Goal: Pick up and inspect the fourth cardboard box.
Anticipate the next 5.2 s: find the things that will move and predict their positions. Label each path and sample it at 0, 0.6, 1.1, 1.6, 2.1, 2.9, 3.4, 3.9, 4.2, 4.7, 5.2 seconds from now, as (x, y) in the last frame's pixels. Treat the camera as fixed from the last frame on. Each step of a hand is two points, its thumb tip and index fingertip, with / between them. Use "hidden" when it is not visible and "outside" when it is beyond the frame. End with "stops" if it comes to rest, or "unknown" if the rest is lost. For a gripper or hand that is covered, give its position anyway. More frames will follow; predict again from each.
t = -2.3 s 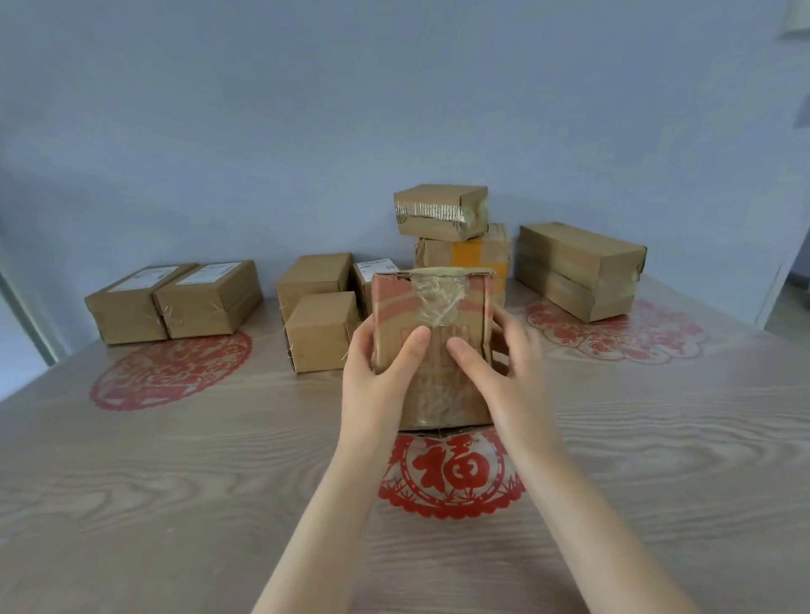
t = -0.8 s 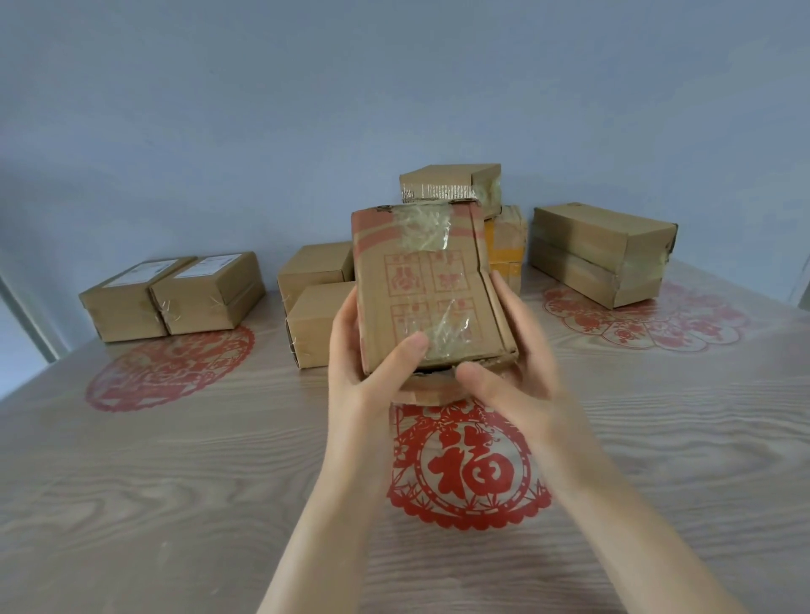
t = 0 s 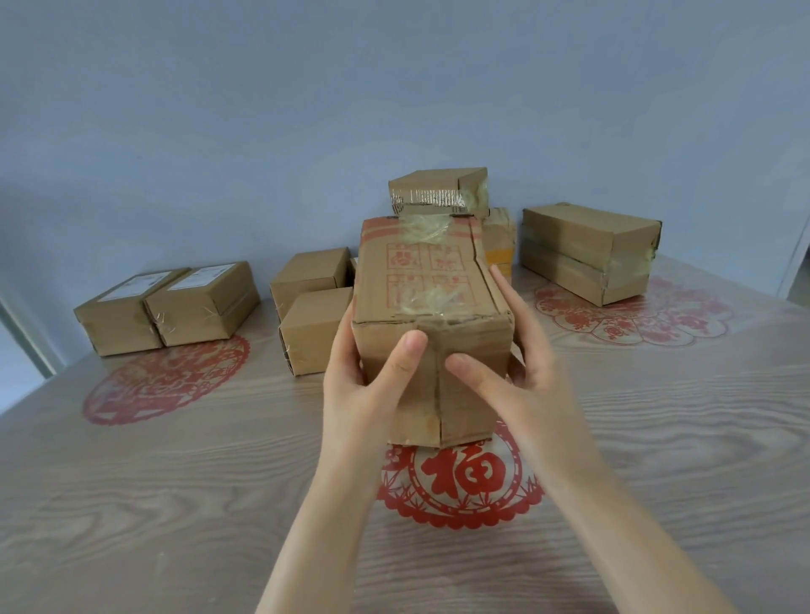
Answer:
taped cardboard box with red print and two holes: (432, 329) (440, 360) (435, 350) (438, 332) (436, 313) (435, 327) (439, 330) (443, 332) (436, 340) (450, 330) (440, 315)
left hand: (440, 337)/(397, 296) (439, 347)/(389, 308) (429, 352)/(385, 307) (436, 341)/(392, 305) (424, 349)/(402, 322) (434, 359)/(391, 299) (439, 344)/(397, 304) (445, 357)/(403, 312) (427, 358)/(405, 320) (438, 366)/(410, 319) (431, 364)/(403, 306)
right hand: (447, 364)/(485, 267) (443, 352)/(490, 266) (446, 358)/(483, 268) (451, 349)/(485, 270) (459, 357)/(485, 280) (463, 361)/(496, 275) (462, 363)/(500, 270) (450, 361)/(494, 271) (449, 371)/(492, 266) (461, 358)/(498, 270) (458, 372)/(495, 269)

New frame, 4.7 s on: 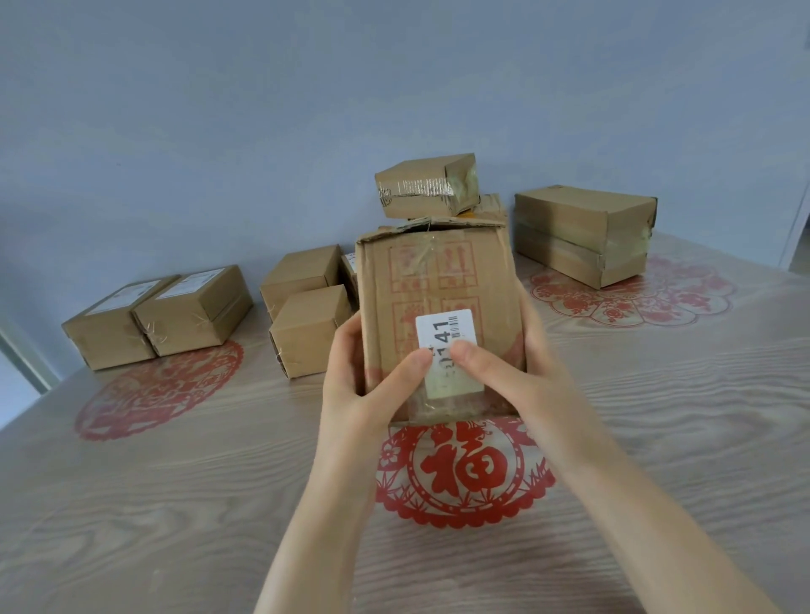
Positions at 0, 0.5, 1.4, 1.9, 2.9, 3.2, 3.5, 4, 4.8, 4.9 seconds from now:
taped cardboard box with red print and two holes: (439, 323) (428, 308) (422, 314) (409, 328) (406, 331) (409, 321) (417, 321) (404, 317) (405, 302) (400, 303)
left hand: (428, 362)/(398, 314) (420, 360)/(390, 301) (443, 320)/(370, 266) (400, 302)/(370, 268) (412, 328)/(345, 264) (419, 335)/(358, 294) (422, 327)/(365, 282) (401, 342)/(358, 298) (403, 346)/(362, 302) (397, 343)/(358, 301)
right hand: (452, 351)/(487, 257) (450, 367)/(483, 256) (436, 351)/(477, 230) (406, 299)/(447, 201) (413, 335)/(466, 245) (428, 329)/(454, 259) (421, 339)/(452, 266) (406, 355)/(448, 265) (420, 347)/(447, 262) (415, 353)/(447, 262)

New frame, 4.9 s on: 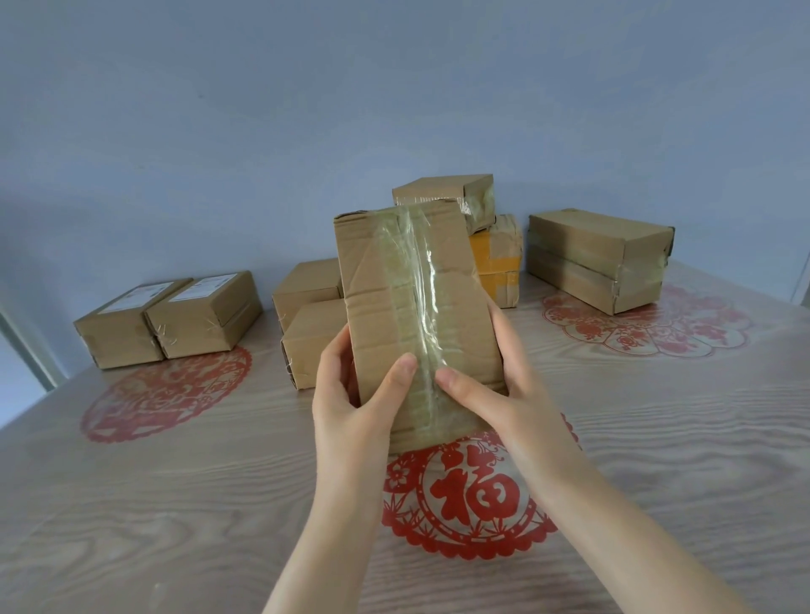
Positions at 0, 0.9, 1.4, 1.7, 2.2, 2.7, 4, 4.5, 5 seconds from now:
taped cardboard box with red print and two holes: (420, 324) (433, 323) (425, 344) (434, 353) (434, 376) (437, 369) (434, 332) (406, 318) (427, 333)
left hand: (417, 365)/(377, 320) (440, 371)/(383, 300) (428, 368)/(388, 304) (444, 365)/(398, 308) (429, 369)/(397, 328) (444, 387)/(402, 338) (429, 364)/(369, 316) (399, 357)/(352, 305) (408, 354)/(369, 298)
right hand: (435, 377)/(469, 285) (437, 362)/(483, 286) (443, 363)/(482, 281) (461, 361)/(481, 285) (447, 360)/(481, 275) (442, 353)/(487, 279) (459, 338)/(485, 299) (441, 356)/(473, 283) (473, 345)/(496, 266)

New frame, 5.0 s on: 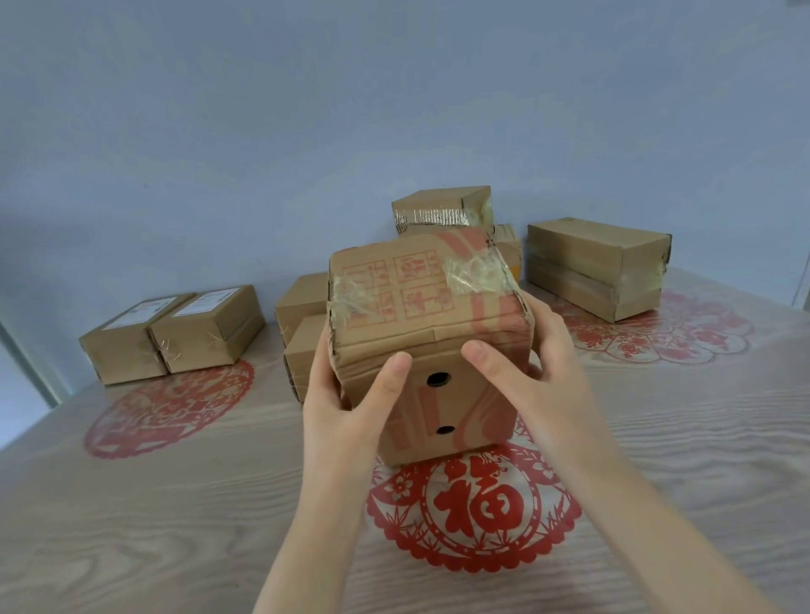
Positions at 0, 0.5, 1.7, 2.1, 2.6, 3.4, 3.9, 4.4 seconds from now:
taped cardboard box with red print and two holes: (428, 344) (428, 368) (434, 337) (434, 325) (431, 306) (430, 316) (432, 356) (443, 342)
left hand: (409, 366)/(370, 310) (407, 365)/(356, 312) (409, 370)/(384, 338) (421, 378)/(382, 332) (410, 364)/(373, 336) (416, 370)/(373, 321) (411, 371)/(364, 327) (416, 371)/(371, 320)
right hand: (472, 356)/(494, 278) (461, 361)/(477, 295) (476, 354)/(496, 299) (479, 350)/(483, 313) (477, 353)/(482, 311) (465, 359)/(462, 317) (467, 362)/(457, 349) (466, 344)/(464, 331)

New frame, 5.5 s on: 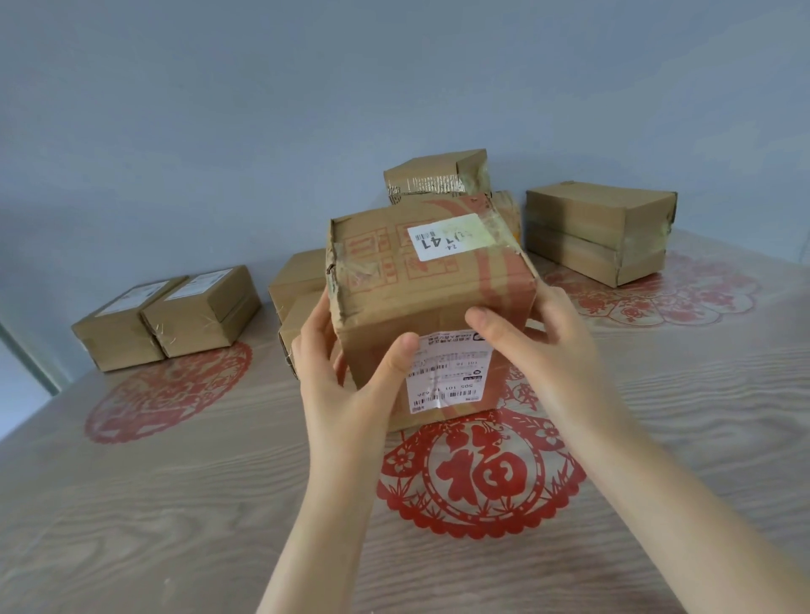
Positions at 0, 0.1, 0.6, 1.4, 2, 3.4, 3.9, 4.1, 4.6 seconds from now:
taped cardboard box with red print and two holes: (429, 306) (419, 311) (412, 315) (431, 305) (437, 277) (419, 296) (444, 276) (438, 270) (415, 257)
left hand: (426, 334)/(342, 283) (431, 332)/(343, 290) (396, 340)/(343, 310) (408, 346)/(373, 305) (415, 351)/(391, 312) (404, 334)/(344, 302) (438, 359)/(367, 293) (431, 357)/(349, 289) (397, 335)/(346, 297)
right hand: (469, 317)/(475, 273) (467, 323)/(477, 254) (465, 323)/(482, 262) (478, 305)/(478, 273) (488, 300)/(488, 274) (461, 329)/(470, 303) (437, 336)/(479, 309) (442, 337)/(481, 309) (439, 348)/(472, 269)

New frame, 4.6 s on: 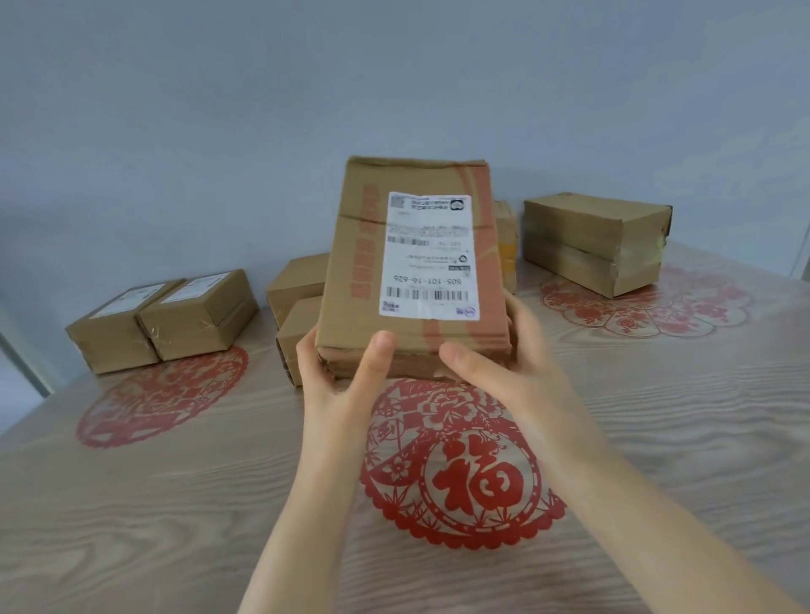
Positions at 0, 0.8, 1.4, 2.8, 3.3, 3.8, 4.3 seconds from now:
taped cardboard box with red print and two holes: (415, 267) (431, 303) (405, 306) (407, 294) (396, 287) (419, 279) (417, 268)
left hand: (397, 344)/(345, 305) (405, 348)/(360, 310) (412, 344)/(350, 299) (396, 345)/(363, 304) (386, 340)/(353, 312) (405, 331)/(352, 290) (398, 341)/(343, 290)
right hand: (437, 358)/(471, 279) (465, 331)/(492, 270) (445, 343)/(475, 266) (455, 357)/(476, 267) (438, 355)/(471, 284) (454, 346)/(478, 283) (465, 338)/(476, 292)

